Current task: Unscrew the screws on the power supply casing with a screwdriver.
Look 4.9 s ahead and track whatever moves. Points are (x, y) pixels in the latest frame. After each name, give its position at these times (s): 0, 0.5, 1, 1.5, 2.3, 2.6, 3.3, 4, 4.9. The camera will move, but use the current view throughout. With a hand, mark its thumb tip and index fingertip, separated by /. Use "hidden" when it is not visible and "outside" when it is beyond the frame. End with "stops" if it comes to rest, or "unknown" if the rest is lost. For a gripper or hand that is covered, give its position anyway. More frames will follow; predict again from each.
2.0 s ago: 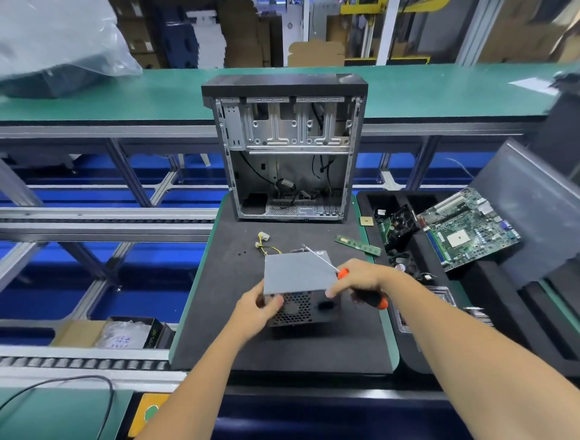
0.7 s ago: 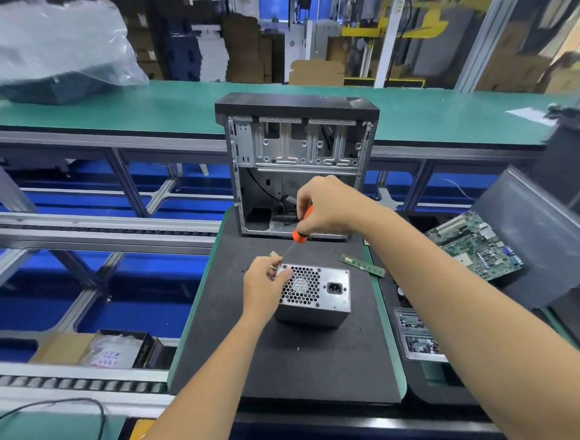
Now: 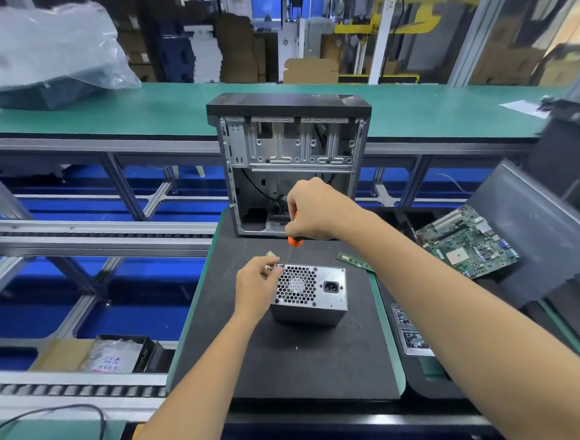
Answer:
orange and black screwdriver: (296, 236) (294, 236) (296, 236) (284, 239) (279, 230) (281, 232) (284, 227) stops
right hand: (299, 230)/(303, 222) (297, 226)/(303, 217) (295, 223)/(304, 217) (287, 237)/(282, 230) (267, 204)/(275, 200) (269, 211)/(285, 209) (281, 228)/(281, 209) (293, 220)/(277, 220) (262, 196)/(277, 199)

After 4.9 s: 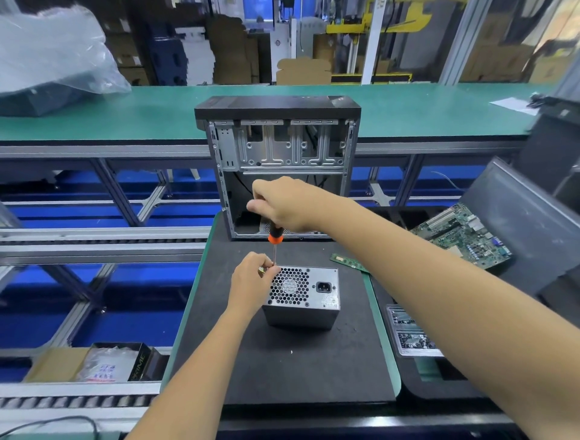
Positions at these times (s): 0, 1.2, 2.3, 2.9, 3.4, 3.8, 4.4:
right hand: (250, 202)/(266, 204) (252, 204)/(274, 206) (254, 200)/(275, 203) (253, 200)/(276, 203) (255, 200)/(277, 200) (247, 219)/(272, 210) (260, 206)/(273, 205)

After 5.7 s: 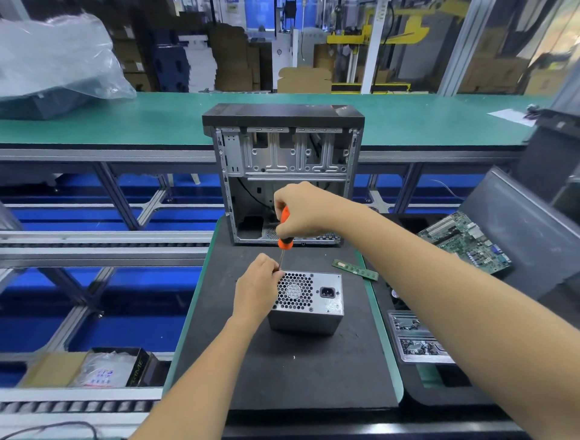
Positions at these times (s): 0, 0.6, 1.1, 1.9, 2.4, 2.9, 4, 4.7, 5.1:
orange and black screwdriver: (285, 239) (289, 256) (287, 263) (298, 241) (327, 241) (321, 243) (315, 239) (311, 240) (318, 237)
left hand: (279, 270)/(273, 275) (251, 277)/(247, 281) (235, 309)/(240, 315) (252, 257)/(252, 238) (312, 272)/(313, 272) (313, 274)/(311, 280) (314, 271)/(312, 276) stops
right hand: (282, 227)/(283, 218) (289, 256)/(300, 244) (290, 276)/(293, 267) (300, 243)/(306, 233) (326, 231)/(333, 228) (315, 228)/(325, 221) (306, 226)/(306, 212) (309, 229)/(299, 227) (319, 223)/(307, 217)

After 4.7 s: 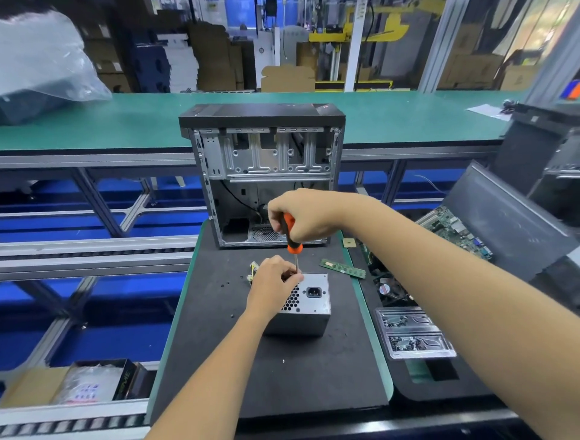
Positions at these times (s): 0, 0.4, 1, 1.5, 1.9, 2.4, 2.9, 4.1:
orange and black screwdriver: (294, 243) (301, 239) (294, 241) (294, 240) (297, 240) (298, 241) (296, 240) (310, 241)
right hand: (291, 232)/(282, 230) (301, 226)/(290, 219) (293, 232)/(282, 227) (283, 231)/(285, 223) (294, 230)/(286, 230) (295, 234)/(288, 223) (301, 227)/(285, 223) (303, 230)/(319, 224)

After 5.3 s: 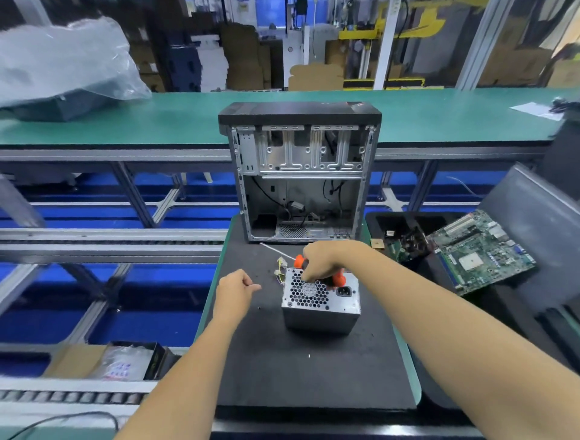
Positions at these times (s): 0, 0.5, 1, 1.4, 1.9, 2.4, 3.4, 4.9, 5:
orange and black screwdriver: (304, 263) (302, 273) (302, 272) (302, 261) (304, 277) (298, 279) (294, 277) (292, 272) (293, 271)
left hand: (257, 284)/(249, 288) (244, 303)/(247, 305) (250, 300)/(247, 296) (276, 289)/(283, 282) (291, 304)/(290, 306) (291, 300)/(285, 308) (290, 306)/(290, 305) (291, 309)/(279, 306) (294, 309)/(280, 306)
right hand: (309, 277)/(316, 271) (311, 283)/(315, 279) (312, 279)/(318, 277) (302, 263)/(312, 251) (305, 264)/(314, 265) (293, 262)/(301, 255) (284, 247)/(294, 264) (273, 259)/(301, 252) (282, 265)/(296, 253)

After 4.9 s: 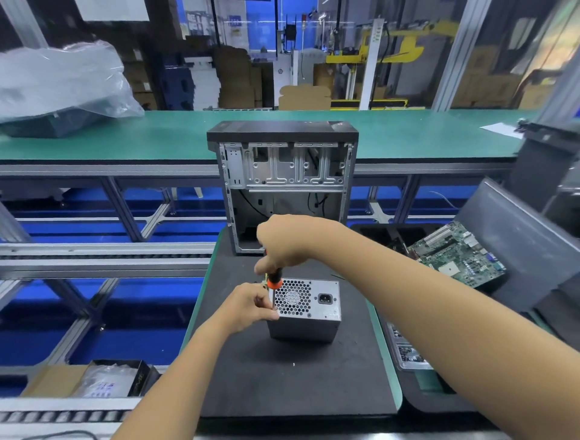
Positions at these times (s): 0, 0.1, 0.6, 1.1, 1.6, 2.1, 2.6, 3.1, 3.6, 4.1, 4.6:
left hand: (276, 316)/(263, 313) (278, 316)/(264, 313) (280, 316)/(264, 314) (283, 317)/(264, 313) (284, 317)/(263, 310) (285, 318)/(263, 308) (287, 318)/(263, 308) (287, 318)/(265, 309) (277, 317)/(277, 314) (278, 317)/(272, 314) (280, 318)/(270, 312)
right hand: (256, 265)/(282, 259) (264, 271)/(277, 259) (248, 247)/(271, 255) (261, 273)/(261, 275) (270, 260)/(259, 257) (261, 251)/(270, 247) (258, 250)/(276, 253) (258, 249)/(276, 252) (262, 258)/(274, 252) (252, 250)/(280, 250) (259, 246)/(284, 251)

